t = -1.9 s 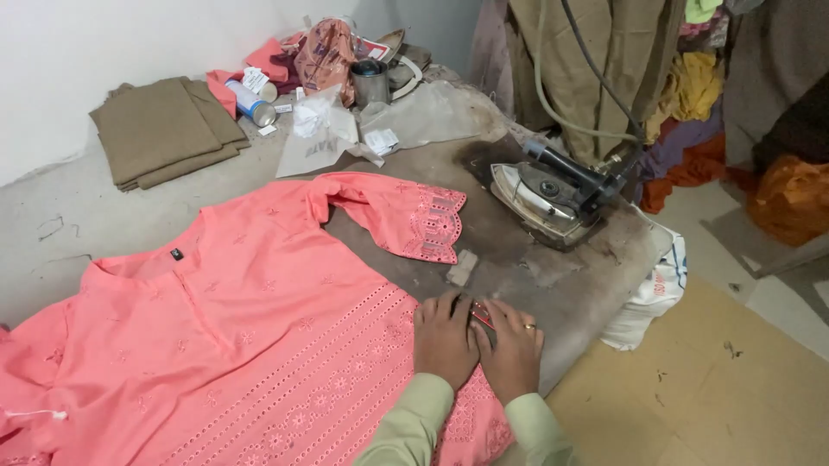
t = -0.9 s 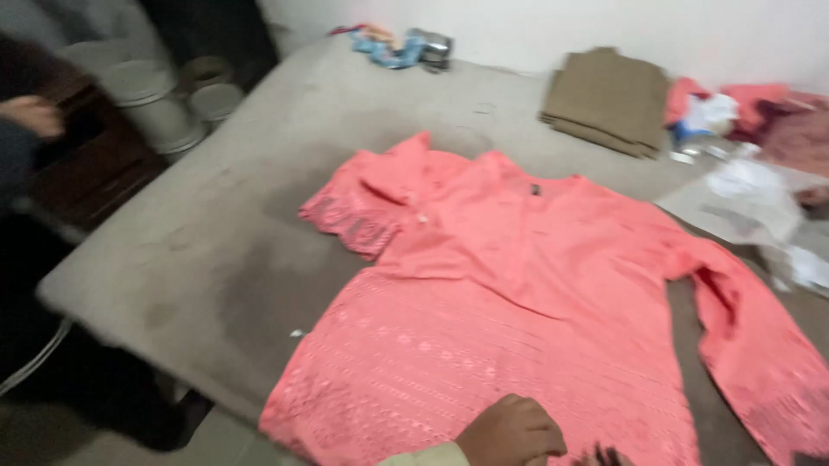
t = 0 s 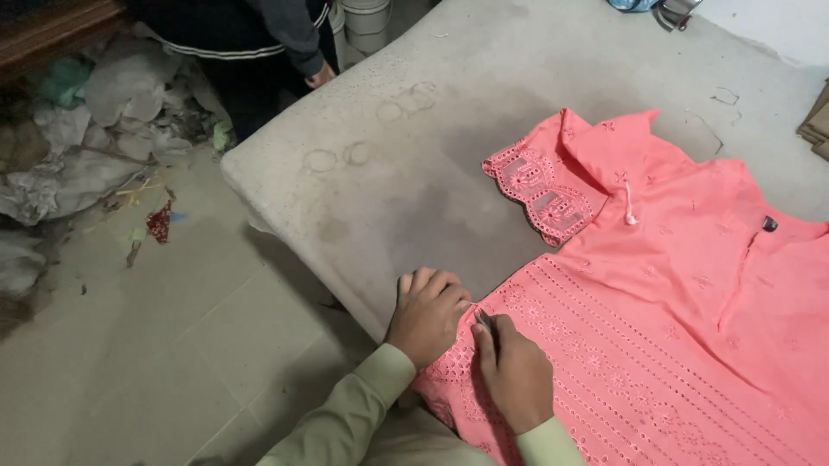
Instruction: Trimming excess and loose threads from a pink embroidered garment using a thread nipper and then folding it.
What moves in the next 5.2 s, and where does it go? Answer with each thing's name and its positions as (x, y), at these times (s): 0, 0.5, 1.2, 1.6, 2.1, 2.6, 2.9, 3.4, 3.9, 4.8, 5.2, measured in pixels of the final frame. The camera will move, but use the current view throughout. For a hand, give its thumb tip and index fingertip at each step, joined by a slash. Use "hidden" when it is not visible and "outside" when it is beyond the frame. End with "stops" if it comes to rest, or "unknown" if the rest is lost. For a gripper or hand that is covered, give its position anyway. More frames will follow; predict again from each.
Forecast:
pink embroidered garment: (674, 324) (681, 323) (682, 328) (688, 330) (686, 335) (686, 334) (691, 333) (691, 338) (692, 336) (693, 339) (693, 344)
thread nipper: (486, 325) (484, 319) (483, 314) (487, 318) (498, 329) (504, 313) (509, 294) (520, 281) (522, 301) (539, 300) (520, 322)
left hand: (461, 300)/(463, 304) (463, 305)/(463, 315) (462, 308)/(465, 314) (466, 303)/(465, 315) (466, 306)/(473, 315) (467, 312)/(475, 316) (470, 305)/(475, 311) (478, 331)/(483, 336) (462, 277)/(470, 299) (491, 298)/(493, 310) (497, 302)/(491, 312)
right hand: (479, 326)/(492, 340) (479, 319)/(486, 332) (480, 317)/(491, 335) (472, 320)/(491, 324) (484, 339)/(482, 322) (499, 326)/(488, 326) (504, 309)/(516, 328) (513, 294)/(529, 316) (518, 309)/(515, 300) (523, 300)/(520, 293) (516, 318)/(504, 332)

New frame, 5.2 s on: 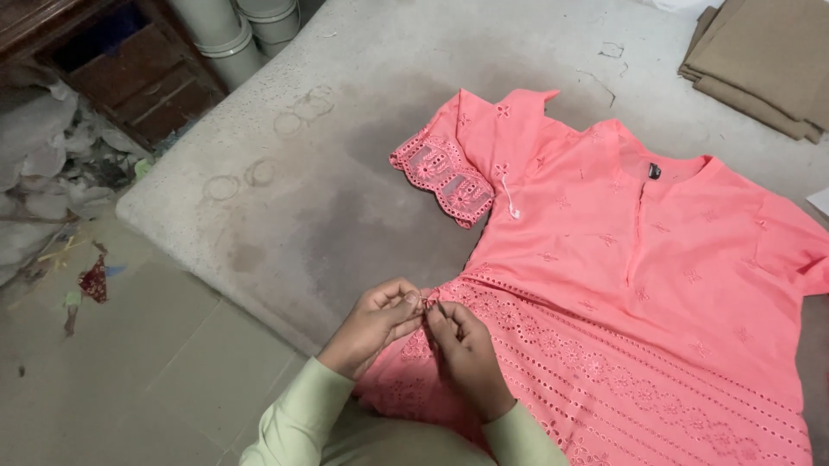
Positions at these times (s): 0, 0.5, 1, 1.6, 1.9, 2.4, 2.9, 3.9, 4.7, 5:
pink embroidered garment: (609, 295) (605, 298) (613, 296) (603, 301) (605, 305) (611, 307) (631, 260) (640, 229) stops
thread nipper: (442, 313) (442, 318) (447, 313) (437, 347) (433, 341) (468, 335) (531, 210) (534, 188) (529, 205) (518, 202)
white thread strip: (509, 198) (509, 198) (509, 198) (509, 198) (509, 198) (509, 198) (510, 173) (511, 134) (519, 151) (519, 162)
left hand: (418, 299)/(413, 310) (412, 301)/(408, 312) (412, 314)/(408, 324) (384, 352)/(398, 327) (398, 337)/(409, 300) (409, 340)/(377, 345) (493, 194)/(508, 178) (491, 171)/(496, 180) (500, 183)/(501, 193) (504, 192)/(505, 198)
right hand: (436, 311)/(428, 326) (432, 318)/(429, 315) (442, 317)/(436, 320) (420, 343)/(429, 325) (428, 339)/(434, 313) (469, 333)/(476, 309) (516, 209)/(520, 198) (515, 180)/(521, 176) (515, 197)/(521, 217) (516, 199)/(515, 213)

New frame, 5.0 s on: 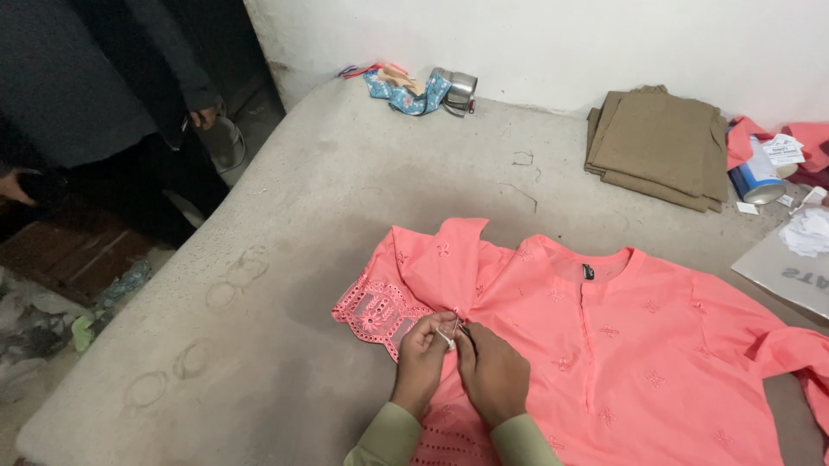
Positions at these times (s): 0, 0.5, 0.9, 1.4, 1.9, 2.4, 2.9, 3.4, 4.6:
pink embroidered garment: (589, 366) (588, 367) (588, 369) (588, 371) (588, 372) (589, 376) (580, 397) (586, 405) (572, 412)
thread nipper: (466, 337) (462, 333) (462, 331) (461, 331) (462, 331) (484, 341) (419, 356) (452, 337) (445, 340)
white thread strip: (446, 339) (448, 346) (446, 349) (445, 350) (446, 351) (427, 354) (383, 383) (337, 414) (365, 380)
left hand: (450, 327)/(453, 334) (453, 331)/(454, 350) (452, 337)/(455, 348) (452, 337)/(452, 351) (452, 338)/(452, 352) (423, 360)/(414, 348) (402, 407)/(376, 437) (394, 362)/(393, 341) (361, 349)/(362, 344)
right hand: (463, 335)/(466, 346) (464, 332)/(467, 347) (465, 332)/(468, 347) (465, 332)/(470, 350) (464, 331)/(468, 349) (456, 330)/(462, 344) (406, 364)/(418, 361) (436, 335)/(433, 344) (422, 329)/(419, 333)

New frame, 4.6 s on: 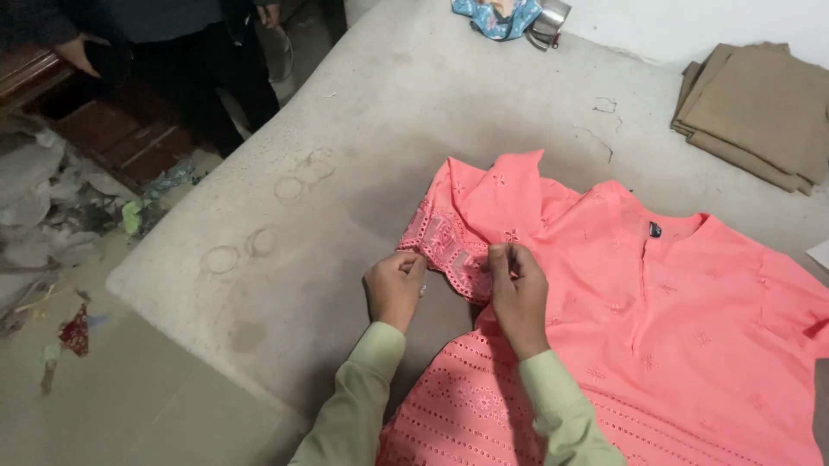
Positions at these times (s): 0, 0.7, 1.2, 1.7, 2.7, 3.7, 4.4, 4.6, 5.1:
pink embroidered garment: (628, 347) (614, 335) (612, 327) (616, 324) (616, 326) (646, 378) (692, 381) (708, 392) (719, 392)
thread nipper: (512, 263) (412, 272) (410, 262) (409, 264) (406, 264) outside outside outside outside
white thread strip: (422, 289) (407, 300) (404, 289) (410, 286) hidden (381, 312) stops
left hand: (419, 261)/(420, 258) (403, 278)/(405, 275) (399, 267)/(395, 256) (391, 269)/(394, 271) (397, 274)/(391, 283) outside/(686, 465) outside outside outside
right hand: (493, 248)/(485, 253) (411, 280)/(419, 275) (413, 276)/(422, 269) (413, 280)/(422, 271) (412, 276)/(419, 270) (750, 463)/outside outside outside outside

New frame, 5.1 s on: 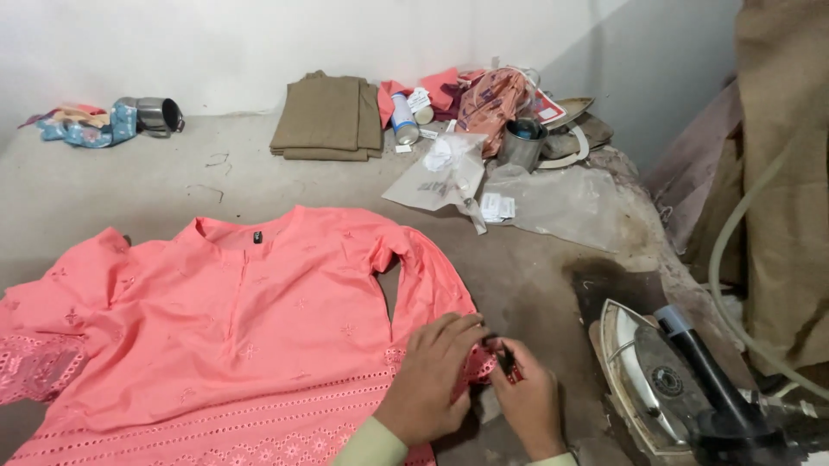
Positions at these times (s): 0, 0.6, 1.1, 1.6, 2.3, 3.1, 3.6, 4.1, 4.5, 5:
pink embroidered garment: (233, 352) (239, 328) (235, 345) (235, 346) (235, 349) (236, 355) (232, 365) (239, 377) (239, 377) (229, 410)
thread nipper: (508, 364) (498, 369) (521, 364) (476, 385) (464, 374) (475, 385) (442, 382) (458, 393) outside outside
left hand: (461, 379)/(480, 332) (464, 343)/(471, 351) (465, 356)/(466, 358) (459, 354)/(467, 353) (461, 358)/(467, 360) (458, 357)/(464, 360) (421, 334)/(422, 326) (401, 376)/(398, 356) (402, 367)/(399, 369) outside
right hand: (493, 363)/(494, 346) (484, 372)/(486, 350) (489, 367)/(502, 349) (465, 381)/(462, 396) (462, 376)/(457, 399) (467, 377)/(459, 401) (412, 396)/(440, 341) (442, 392)/(448, 376) outside outside

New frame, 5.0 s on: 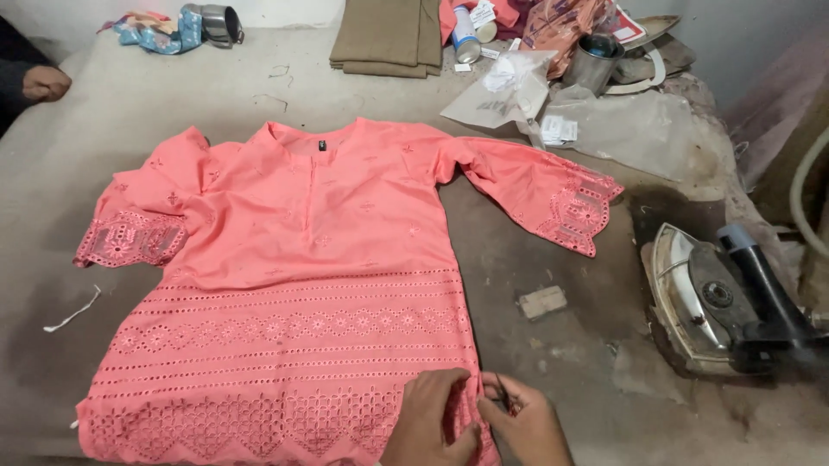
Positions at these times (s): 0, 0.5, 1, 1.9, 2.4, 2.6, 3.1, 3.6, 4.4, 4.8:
thread nipper: (501, 395) (492, 387) (477, 343) (495, 354) (514, 359) (510, 339) (476, 367) (461, 360) (471, 374) (504, 429)
white thread strip: hidden hidden (449, 366) (456, 358) (471, 354) (471, 333) (458, 338) (443, 344) hidden hidden
left hand: (475, 423)/(470, 375) (445, 367)/(453, 367) (450, 333)/(445, 336) (425, 355)/(448, 353) (452, 364)/(459, 352) (468, 352)/(459, 348) (448, 326)/(449, 333) (440, 342)/(440, 352) (417, 336)/(419, 338) (458, 396)/(460, 364)
right hand: (480, 400)/(474, 380) (477, 385)/(466, 372) (465, 349)/(458, 355) (472, 356)/(465, 360) (483, 348)/(480, 348) (478, 330)/(475, 331) (456, 358)/(453, 371) (447, 358)/(453, 365) (437, 376)/(459, 383) (475, 420)/(495, 436)

